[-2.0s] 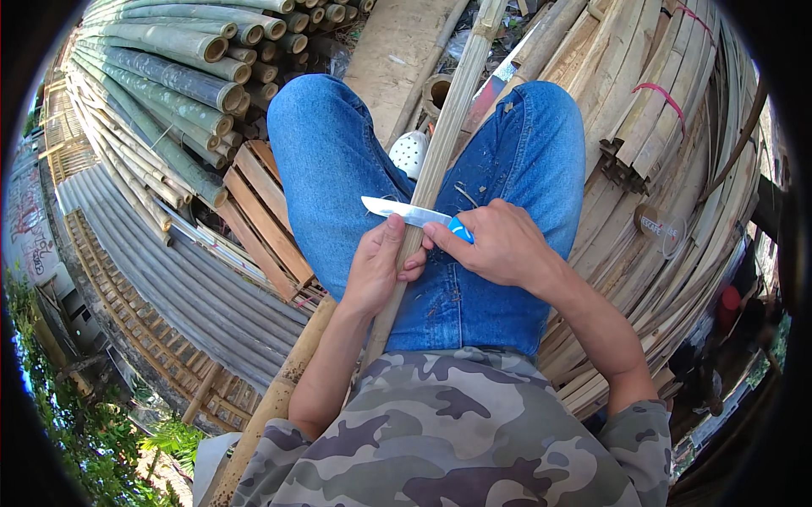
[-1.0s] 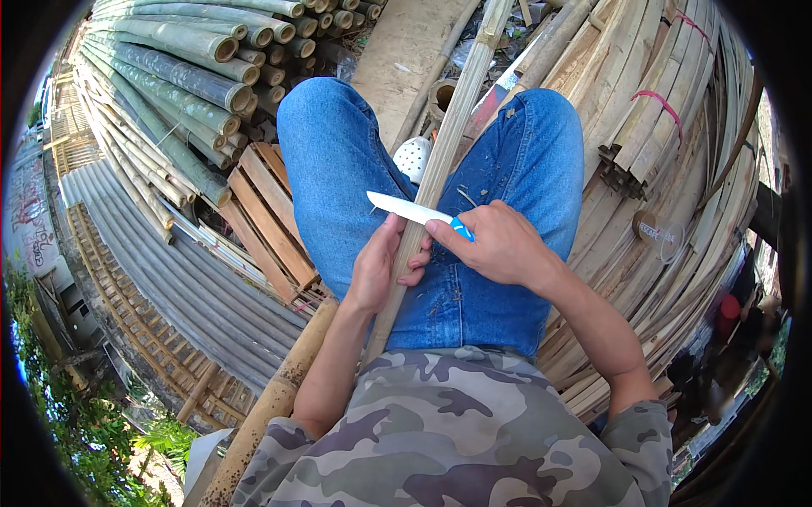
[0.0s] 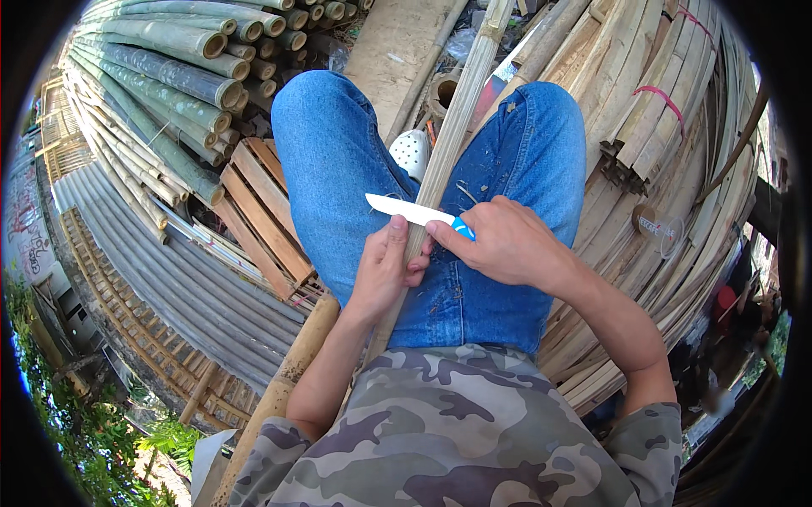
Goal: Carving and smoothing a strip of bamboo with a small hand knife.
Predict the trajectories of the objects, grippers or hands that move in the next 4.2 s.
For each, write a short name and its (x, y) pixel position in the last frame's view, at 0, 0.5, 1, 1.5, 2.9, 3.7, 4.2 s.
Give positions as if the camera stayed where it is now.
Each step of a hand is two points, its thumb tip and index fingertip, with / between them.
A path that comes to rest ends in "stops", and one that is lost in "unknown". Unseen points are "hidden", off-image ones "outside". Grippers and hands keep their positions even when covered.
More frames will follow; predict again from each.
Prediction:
long pale bamboo strip: (440, 162) (440, 151) (437, 148) (440, 138) (449, 132) outside outside
small knife with blue handle: (428, 215) (428, 205) (427, 198) (483, 77) (436, 195) (487, 187) (531, 178)
left hand: (395, 210)/(430, 237) (400, 196)/(431, 224) (398, 192)/(428, 219) (396, 192)/(437, 217) (415, 202)/(434, 212) outside/(438, 14) outside
right hand: (436, 228)/(480, 248) (435, 219)/(476, 235) (434, 214)/(468, 228) (494, 107)/(517, 148) (443, 204)/(485, 226) (480, 207)/(471, 203) (493, 208)/(483, 193)

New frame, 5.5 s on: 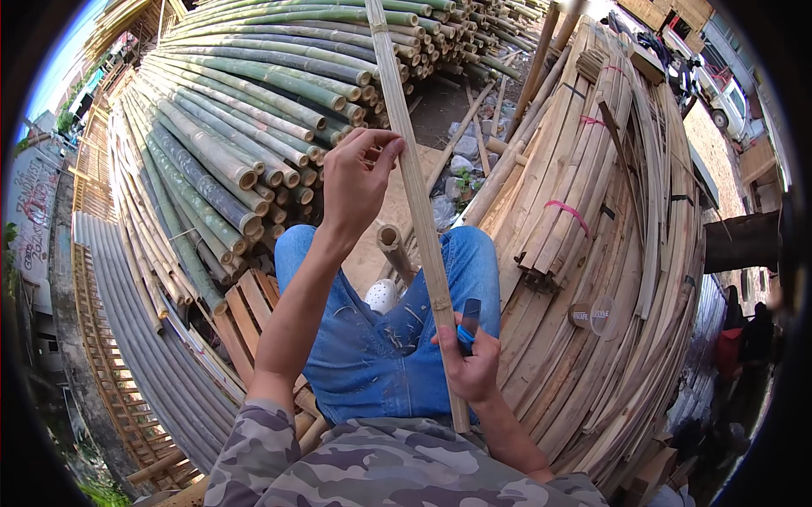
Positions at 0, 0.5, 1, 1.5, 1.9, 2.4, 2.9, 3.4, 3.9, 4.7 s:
long pale bamboo strip: (414, 184) (438, 194) (465, 232) (457, 266) (437, 276) (421, 289) (380, 274) (382, 270) (384, 268) (393, 237)
small knife with blue handle: (468, 326) (484, 323) (490, 331) (450, 334) (454, 302) (427, 306) (383, 317) (379, 312) (406, 218) (464, 159)
left hand: (400, 144)/(399, 134) (447, 207)/(434, 179) (466, 288)/(479, 288) (453, 271)/(464, 285) (413, 299)/(431, 313) (385, 351)/(400, 362) (375, 325)/(378, 332) (376, 327)/(372, 333) (376, 324)/(372, 336) (364, 353)/(368, 367)
right hand: (439, 329)/(444, 317) (461, 334)/(456, 328) (467, 339)/(463, 339) (480, 338)/(469, 341) (473, 320)/(471, 314) (445, 315)/(453, 299) (388, 330)/(416, 339) (384, 323)/(415, 326) (406, 227)/(435, 240) (452, 167)/(465, 192)

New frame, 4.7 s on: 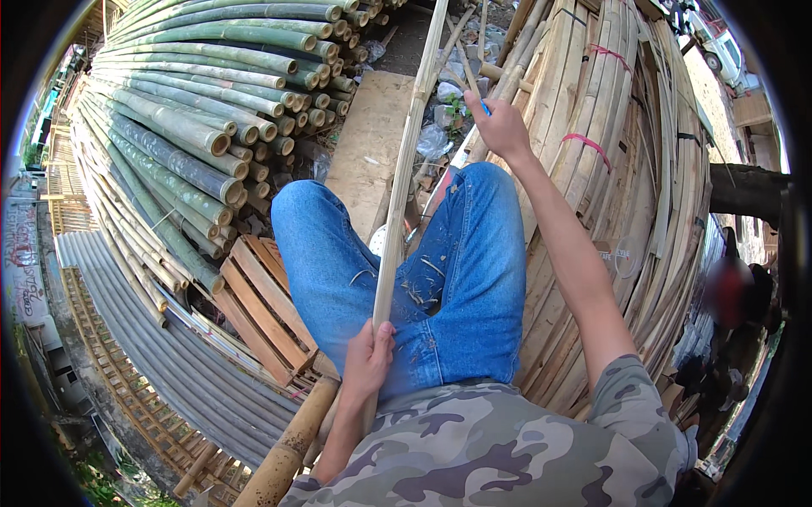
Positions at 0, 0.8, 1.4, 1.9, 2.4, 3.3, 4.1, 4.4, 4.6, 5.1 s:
long pale bamboo strip: (401, 184) (399, 186) (399, 182) (400, 183) (403, 184) (402, 204) (399, 218) (398, 212) (402, 206) (401, 192)
small knife with blue handle: (475, 89) (449, 84) (401, 196) (399, 203) (424, 209) (401, 262) (414, 186) (404, 217) (409, 222) (407, 209)
right hand: (462, 98)/(476, 125) (444, 98)/(466, 121) (413, 177)/(448, 177) (417, 183)/(446, 180) (433, 209)/(458, 210) (409, 273)/(438, 268) (416, 214)/(447, 222) (407, 242)/(440, 246) (407, 268)/(437, 271) (406, 239)/(437, 241)

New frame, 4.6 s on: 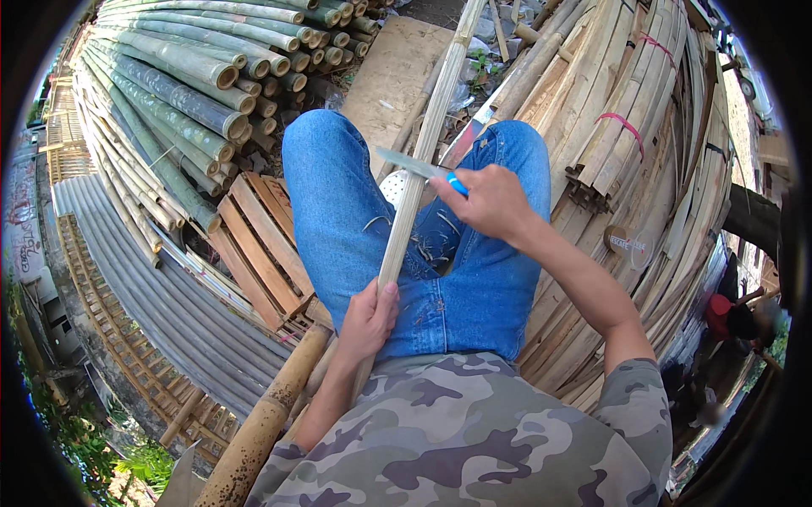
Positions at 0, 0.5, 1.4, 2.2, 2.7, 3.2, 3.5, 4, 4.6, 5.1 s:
long pale bamboo strip: (424, 152) (424, 137) (420, 157) (415, 163) (418, 161) (417, 176) (411, 181) (417, 185) (431, 174) (428, 178)
small knife with blue handle: (430, 171) (430, 156) (449, 150) (433, 147) (412, 215) (406, 248) (425, 157) (425, 227) (441, 217) (420, 235)
left hand: (392, 278)/(397, 296) (391, 276)/(397, 295) (382, 299)/(392, 303) (390, 284)/(386, 299) (389, 282)/(386, 295) (393, 284)/(388, 298) (389, 284)/(386, 301) (397, 271)/(407, 276) (418, 232)/(427, 244) (402, 225)/(432, 229)
right hand: (423, 221)/(453, 227) (425, 188)/(457, 195) (456, 164)/(464, 162) (436, 171)/(458, 183) (423, 212)/(444, 224) (416, 239)/(437, 247) (430, 173)/(447, 186) (432, 230)/(446, 245) (454, 239)/(451, 244) (421, 253)/(436, 271)

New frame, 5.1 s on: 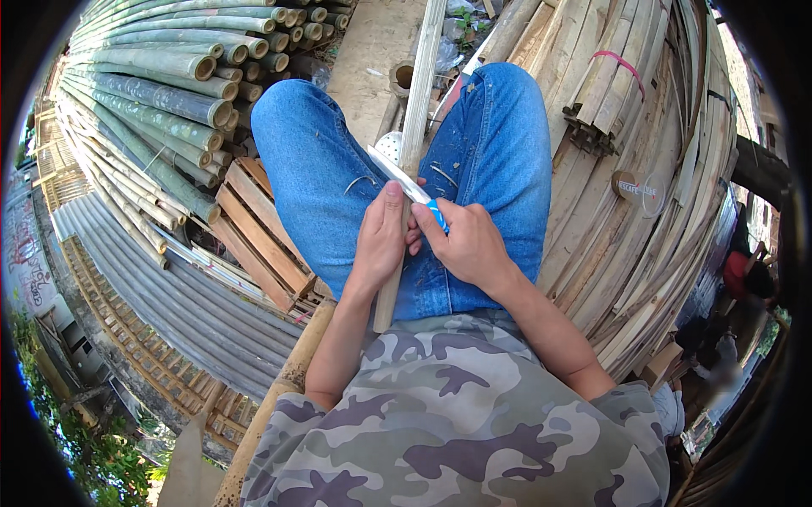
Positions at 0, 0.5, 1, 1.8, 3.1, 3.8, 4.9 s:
long pale bamboo strip: (415, 129) (417, 126) (381, 13) (515, 59) (594, 108) (592, 123) (617, 125)
small knife with blue handle: (414, 190) (421, 186) (444, 171) (541, 226) (575, 286) (574, 276) (577, 336)
left hand: (392, 180)/(427, 183) (404, 176)/(414, 203) (374, 103)/(392, 125) (478, 62)/(475, 57) (554, 86)/(551, 49) (577, 174)/(569, 143) (617, 145)/(610, 115)
right hand: (416, 209)/(436, 228) (420, 201)/(434, 223) (416, 203)/(430, 218) (518, 246)/(518, 260) (556, 301)/(547, 312) (564, 289)/(561, 292) (573, 322)/(557, 340)

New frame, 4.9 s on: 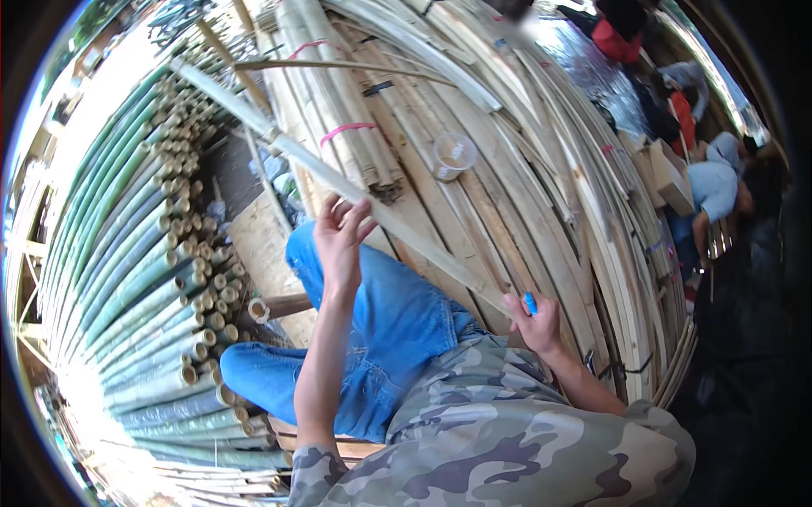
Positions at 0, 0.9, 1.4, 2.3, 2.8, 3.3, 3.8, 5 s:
long pale bamboo strip: (349, 193) (321, 182) (331, 185) (286, 200) (313, 208) (285, 217) (299, 216) (282, 208)
small knife with blue handle: (527, 297) (533, 303) (539, 300) (506, 295) (479, 279) (436, 294) (407, 286) (375, 286)
left hand: (361, 203)/(347, 188) (354, 216)/(351, 207) (347, 210)/(342, 200) (259, 196)/(270, 178) (330, 217)/(327, 201) (282, 216)/(290, 201) (327, 253)/(337, 238) (312, 247)/(319, 244)
right hand: (506, 297)/(520, 316) (520, 298)/(527, 312) (528, 296)/(535, 311) (489, 301)/(507, 309) (454, 287)/(474, 299) (410, 307)/(421, 313) (381, 298)/(387, 303) (369, 299)/(382, 290)

